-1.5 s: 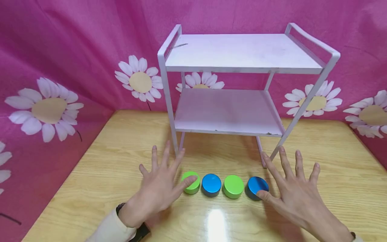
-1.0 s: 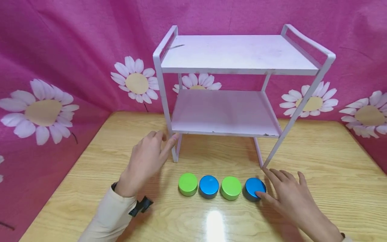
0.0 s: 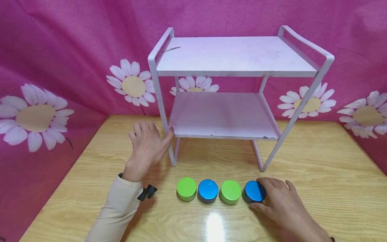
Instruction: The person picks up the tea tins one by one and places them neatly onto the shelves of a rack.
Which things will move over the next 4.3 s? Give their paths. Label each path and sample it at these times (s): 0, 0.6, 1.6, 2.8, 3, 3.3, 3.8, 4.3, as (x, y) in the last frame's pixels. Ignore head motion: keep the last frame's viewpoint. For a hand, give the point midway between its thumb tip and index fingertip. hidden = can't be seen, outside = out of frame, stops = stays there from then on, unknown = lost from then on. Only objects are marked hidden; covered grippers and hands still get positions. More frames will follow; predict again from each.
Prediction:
blue round tea tin: (254, 192) (254, 192) (255, 191) (256, 186) (256, 186) (254, 185) (250, 181) (249, 177)
right hand: (254, 190) (253, 189) (255, 189) (255, 185) (255, 185) (253, 184) (249, 180) (250, 176)

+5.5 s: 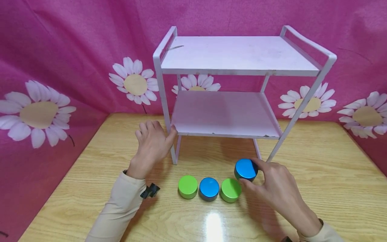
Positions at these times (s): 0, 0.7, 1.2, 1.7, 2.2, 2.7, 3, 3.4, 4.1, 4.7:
blue round tea tin: (246, 170) (242, 165) (240, 164) (236, 162) (233, 160) (232, 156) (229, 154) (226, 152) (220, 146) (215, 143)
right hand: (246, 168) (242, 166) (240, 163) (236, 161) (232, 159) (232, 155) (229, 154) (226, 151) (219, 146) (215, 143)

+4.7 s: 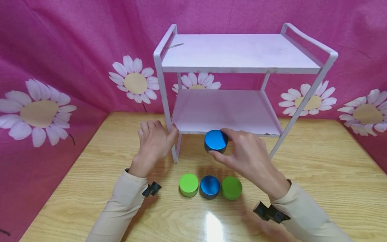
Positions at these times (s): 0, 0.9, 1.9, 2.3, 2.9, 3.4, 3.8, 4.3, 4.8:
blue round tea tin: (216, 142) (208, 134) (196, 122) (191, 118) (187, 117) stops
right hand: (216, 142) (209, 136) (198, 128) (193, 122) (189, 119) (189, 118) (190, 120) (196, 120) (203, 122)

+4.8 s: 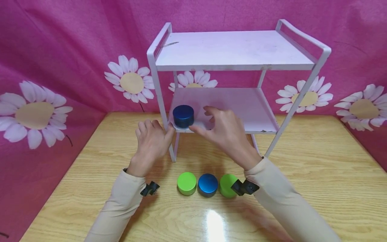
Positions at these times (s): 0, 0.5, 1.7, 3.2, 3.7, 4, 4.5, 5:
right hand: (199, 121) (204, 126) (225, 156) (225, 179) stops

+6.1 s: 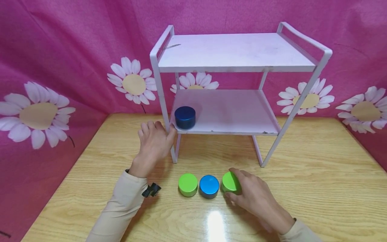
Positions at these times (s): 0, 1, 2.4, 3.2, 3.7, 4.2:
green round tea tin: (231, 182) (230, 178) (222, 164) (220, 157) (219, 155) (218, 153)
right hand: (229, 179) (229, 175) (220, 161) (218, 154) (218, 151) (217, 149)

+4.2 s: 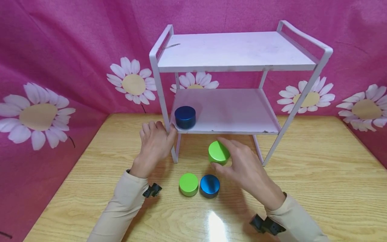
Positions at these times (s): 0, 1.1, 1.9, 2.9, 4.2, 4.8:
green round tea tin: (219, 153) (216, 142) (216, 134) (215, 123) (211, 116) (212, 116)
right hand: (217, 149) (214, 140) (214, 133) (212, 124) (210, 118) (210, 114)

